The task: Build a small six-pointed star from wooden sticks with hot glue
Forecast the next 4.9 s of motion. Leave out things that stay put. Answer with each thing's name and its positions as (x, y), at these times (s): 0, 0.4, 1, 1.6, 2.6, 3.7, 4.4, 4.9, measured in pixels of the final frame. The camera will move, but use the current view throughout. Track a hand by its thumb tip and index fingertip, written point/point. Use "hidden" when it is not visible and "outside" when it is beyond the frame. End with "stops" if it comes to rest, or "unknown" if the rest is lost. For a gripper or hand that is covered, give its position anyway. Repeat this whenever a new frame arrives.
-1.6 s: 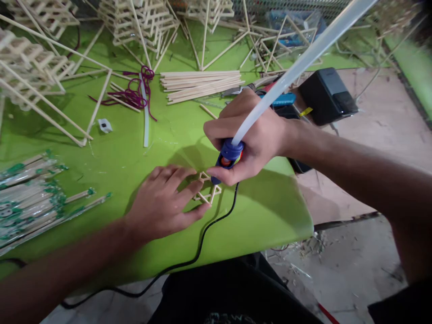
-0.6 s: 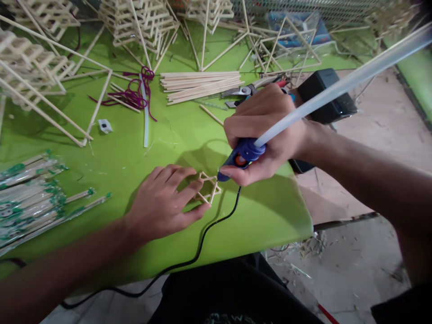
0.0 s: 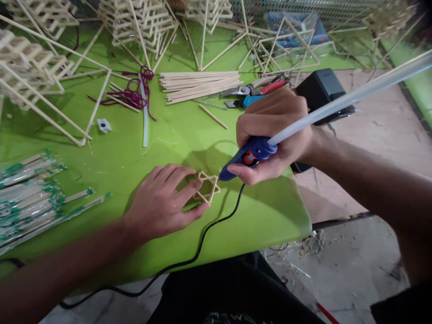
blue hot glue gun with glue stick: (250, 156) (252, 157) (277, 152) (260, 158) (273, 149) (261, 205) (256, 200) (253, 199)
right hand: (223, 184)/(249, 150) (229, 174)/(255, 152) (243, 157)/(269, 148) (253, 169)/(253, 149) (256, 162)/(259, 141) (253, 218)/(255, 189) (240, 190)/(250, 177) (244, 198)/(250, 178)

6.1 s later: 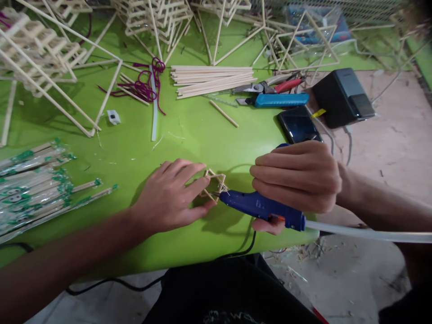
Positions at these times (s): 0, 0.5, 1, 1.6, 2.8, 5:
blue hot glue gun with glue stick: (263, 208) (262, 216) (261, 215) (260, 218) (258, 219) (263, 202)
right hand: (261, 210)/(256, 187) (257, 228)/(262, 198) (256, 229)/(262, 197) (250, 235)/(264, 201) (249, 235)/(262, 203) (246, 216)/(262, 189)

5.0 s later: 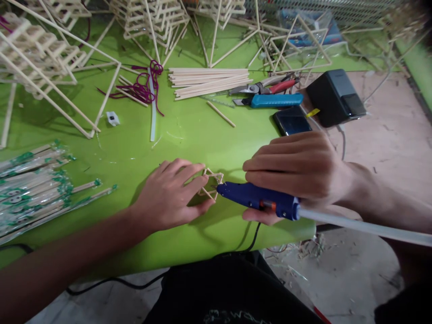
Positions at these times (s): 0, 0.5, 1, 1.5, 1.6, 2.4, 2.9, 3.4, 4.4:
blue hot glue gun with glue stick: (261, 198) (258, 199) (262, 189) (265, 185) (269, 177) (232, 154) (219, 153) (220, 154) (232, 165)
right hand: (244, 213)/(259, 186) (242, 213)/(251, 187) (244, 202)/(252, 178) (248, 200)/(255, 180) (251, 195)/(256, 177) (214, 159)/(236, 148) (202, 152)/(221, 141) (203, 153)/(220, 143) (212, 177)/(232, 157)

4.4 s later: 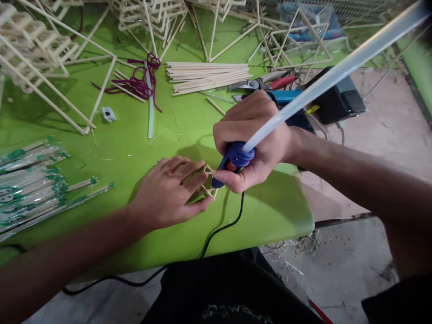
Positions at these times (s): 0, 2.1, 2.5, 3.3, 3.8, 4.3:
blue hot glue gun with glue stick: (232, 161) (239, 173) (244, 179) (274, 187) (283, 202) (277, 206)
right hand: (211, 174)/(231, 154) (217, 193)/(229, 160) (235, 194)/(240, 169) (265, 206)/(267, 183) (261, 207)/(277, 190) (255, 205)/(268, 191)

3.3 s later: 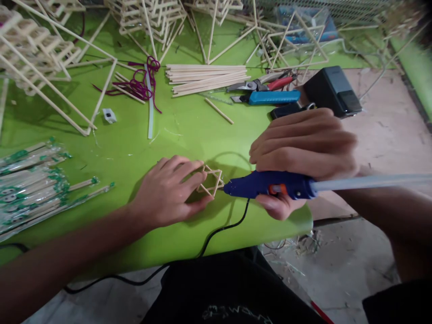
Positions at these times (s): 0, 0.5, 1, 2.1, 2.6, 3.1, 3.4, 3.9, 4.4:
blue hot glue gun with glue stick: (270, 184) (280, 200) (274, 204) (275, 184) (276, 184) (279, 184) (285, 176) (284, 174) (285, 173)
small six-pointed wooden stick star: (210, 181) (209, 181) (209, 181) (209, 181) (210, 181) (209, 181) (206, 173) (212, 183) (214, 181)
left hand: (209, 196)/(204, 177) (208, 194)/(204, 178) (209, 196)/(204, 177) (209, 197)/(204, 175) (209, 198)/(209, 169) (197, 192)/(211, 162) (204, 192)/(204, 155) (202, 203)/(202, 182) (199, 189)/(202, 189)
right hand: (261, 202)/(264, 180) (259, 205)/(274, 188) (253, 203)/(265, 189) (258, 188)/(270, 173) (258, 189)/(271, 173) (261, 186)/(275, 173) (263, 181)/(279, 165) (262, 182)/(278, 162) (266, 179)/(279, 162)

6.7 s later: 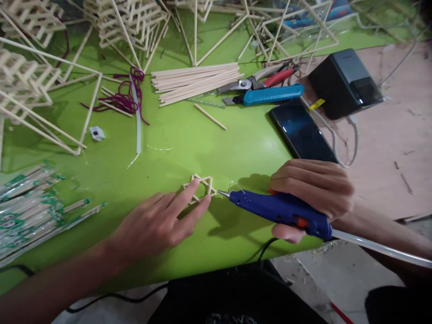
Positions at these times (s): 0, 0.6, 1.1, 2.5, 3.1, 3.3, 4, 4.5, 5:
blue hot glue gun with glue stick: (283, 210) (285, 212) (275, 217) (259, 218) (259, 220) (258, 220) (258, 221) (257, 222) (259, 215)
left hand: (192, 213)/(208, 199) (187, 211)/(211, 201) (183, 209)/(205, 205) (190, 216)/(203, 205) stops
right hand: (264, 227)/(273, 199) (271, 228)/(274, 197) (259, 232)/(262, 199) (251, 235)/(253, 199) (249, 237)/(252, 202) (250, 235)/(253, 202) (250, 236)/(254, 206) (249, 236)/(255, 205) (250, 227)/(257, 198)

